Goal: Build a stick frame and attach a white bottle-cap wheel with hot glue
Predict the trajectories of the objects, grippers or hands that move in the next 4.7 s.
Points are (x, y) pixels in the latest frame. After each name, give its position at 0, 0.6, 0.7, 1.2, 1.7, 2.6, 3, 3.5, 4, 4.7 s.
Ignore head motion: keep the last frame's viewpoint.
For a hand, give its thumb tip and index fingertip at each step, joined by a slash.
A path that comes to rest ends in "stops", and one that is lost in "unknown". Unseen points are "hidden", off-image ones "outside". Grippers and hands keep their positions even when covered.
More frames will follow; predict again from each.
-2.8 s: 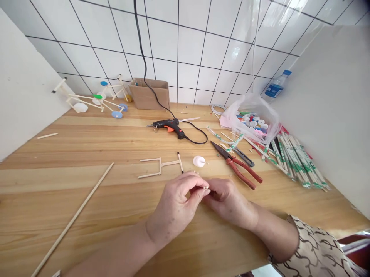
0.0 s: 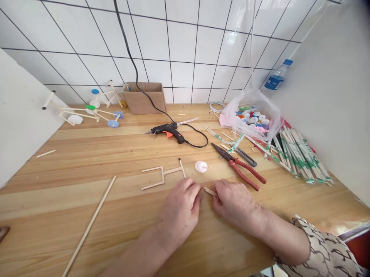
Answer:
pair of short wooden sticks: (212, 192) (208, 196) (209, 198) (215, 193) (215, 193) (215, 187) (214, 190) (213, 192) (217, 200) (218, 203)
left hand: (198, 194)/(204, 193) (203, 194)/(204, 200) (203, 195)/(206, 202) (200, 190)/(205, 183) (207, 198)/(213, 194) (207, 196)/(210, 200) (208, 200)/(211, 210) (207, 202)/(207, 213) (183, 179)/(185, 181) (151, 170)/(151, 173)
right hand: (219, 193)/(218, 195) (213, 199)/(210, 200) (213, 200)/(209, 204) (213, 195)/(212, 201) (213, 194)/(213, 203) (209, 191)/(215, 195) (209, 194)/(211, 199) (210, 190)/(213, 196) (213, 191)/(218, 197) (215, 190)/(211, 190)

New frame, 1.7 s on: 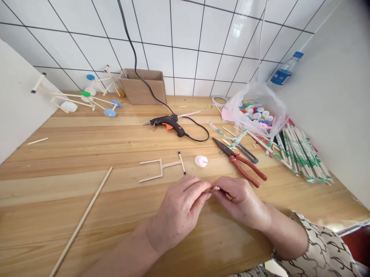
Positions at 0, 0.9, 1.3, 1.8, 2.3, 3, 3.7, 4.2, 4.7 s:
fork-shaped wooden stick frame: (161, 167) (161, 167) (161, 167) (161, 167) (161, 167) (162, 168) (165, 165) (166, 163) (175, 169)
pair of short wooden sticks: (216, 189) (217, 182) (215, 186) (215, 186) (217, 194) (218, 197) stops
left hand: (207, 193)/(213, 189) (208, 191)/(211, 195) (208, 194)/(211, 205) (207, 196)/(206, 208) (183, 172)/(184, 175) (149, 163)/(150, 165) (148, 161)/(152, 164) (156, 159)/(157, 164) (165, 172)/(163, 168)
right hand: (214, 189)/(213, 198) (210, 186)/(216, 190) (210, 189)/(211, 194) (210, 184)/(213, 191) (213, 186)/(217, 192) (214, 186)/(211, 185) (214, 187)/(211, 189) (214, 186)/(210, 188) (201, 188)/(200, 193)

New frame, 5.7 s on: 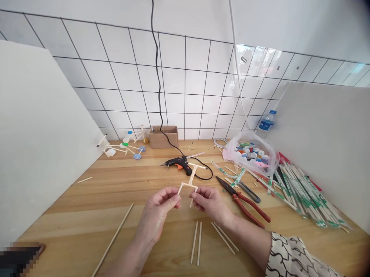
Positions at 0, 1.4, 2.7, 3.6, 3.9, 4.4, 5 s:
white bottle-cap wheel with axle: hidden hidden hidden (212, 193) (213, 192) (214, 196) (203, 212)
left hand: (181, 195)/(179, 192) (185, 197)/(185, 198) (189, 203)/(188, 202) (186, 201)/(183, 202) (186, 201)/(184, 202) (187, 200)/(183, 201) (191, 204)/(188, 207)
right hand: (191, 192)/(193, 200) (193, 193)/(199, 203) (196, 192)/(199, 201) (214, 193)/(212, 194) (216, 196)/(210, 188) (213, 199)/(207, 194) (201, 220)/(197, 203)

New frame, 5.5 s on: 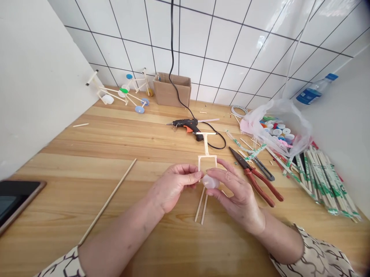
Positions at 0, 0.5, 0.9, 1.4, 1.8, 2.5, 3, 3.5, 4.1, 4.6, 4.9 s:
white bottle-cap wheel with axle: (211, 181) (211, 181) (211, 182) (211, 183) (211, 184) (211, 185) (212, 185) (212, 188) (214, 187) (215, 190) (217, 208)
left hand: (207, 175)/(203, 177) (209, 177)/(203, 179) (209, 179)/(204, 179) (209, 179)/(205, 179) (209, 180)/(204, 181) (212, 180)/(204, 181) (211, 181)/(205, 184) (212, 184)/(206, 186) (212, 184)/(207, 186) (211, 186)/(207, 188) (215, 186)/(209, 187)
right hand: (209, 189)/(206, 176) (207, 189)/(205, 175) (207, 190)/(205, 176) (207, 192)/(205, 178) (207, 192)/(205, 178) (207, 193)/(204, 179) (207, 195)/(204, 180) (207, 197)/(204, 182) (223, 186)/(214, 169) (216, 175)/(214, 179) (218, 175)/(217, 181)

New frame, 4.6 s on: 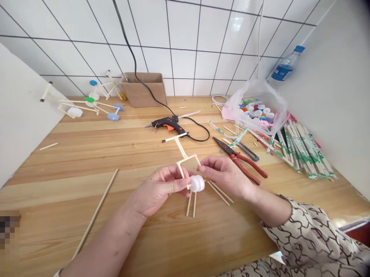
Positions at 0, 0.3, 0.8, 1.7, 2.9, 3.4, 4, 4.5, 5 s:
fork-shaped wooden stick frame: (187, 158) (189, 158) (191, 158) (195, 155) (191, 161) stops
white bottle-cap wheel with axle: (197, 183) (201, 200) (201, 200) (202, 194) (196, 176) (196, 178) stops
left hand: (192, 180)/(190, 183) (195, 179)/(192, 181) (192, 177)/(189, 175) (207, 201)/(207, 189) (196, 183)/(198, 168) (195, 184)/(200, 173) (192, 183)/(199, 172) (198, 186)/(198, 175) (199, 186)/(198, 178)
right hand: (198, 168)/(197, 171) (199, 168)/(201, 174) (201, 167)/(205, 172) (203, 165)/(206, 171) (198, 181)/(195, 172) (198, 184)/(198, 177) (199, 187)/(198, 177) (200, 187)/(199, 177) (198, 189)/(197, 180)

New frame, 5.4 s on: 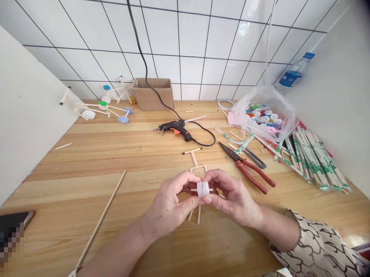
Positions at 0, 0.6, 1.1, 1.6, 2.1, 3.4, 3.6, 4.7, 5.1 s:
right hand: (204, 198)/(205, 190) (205, 198)/(206, 191) (205, 199)/(208, 189) (204, 199)/(209, 191) (204, 195)/(207, 189) (203, 196)/(206, 188) (204, 195)/(206, 189) (206, 191)/(206, 190) (206, 189)/(204, 187)

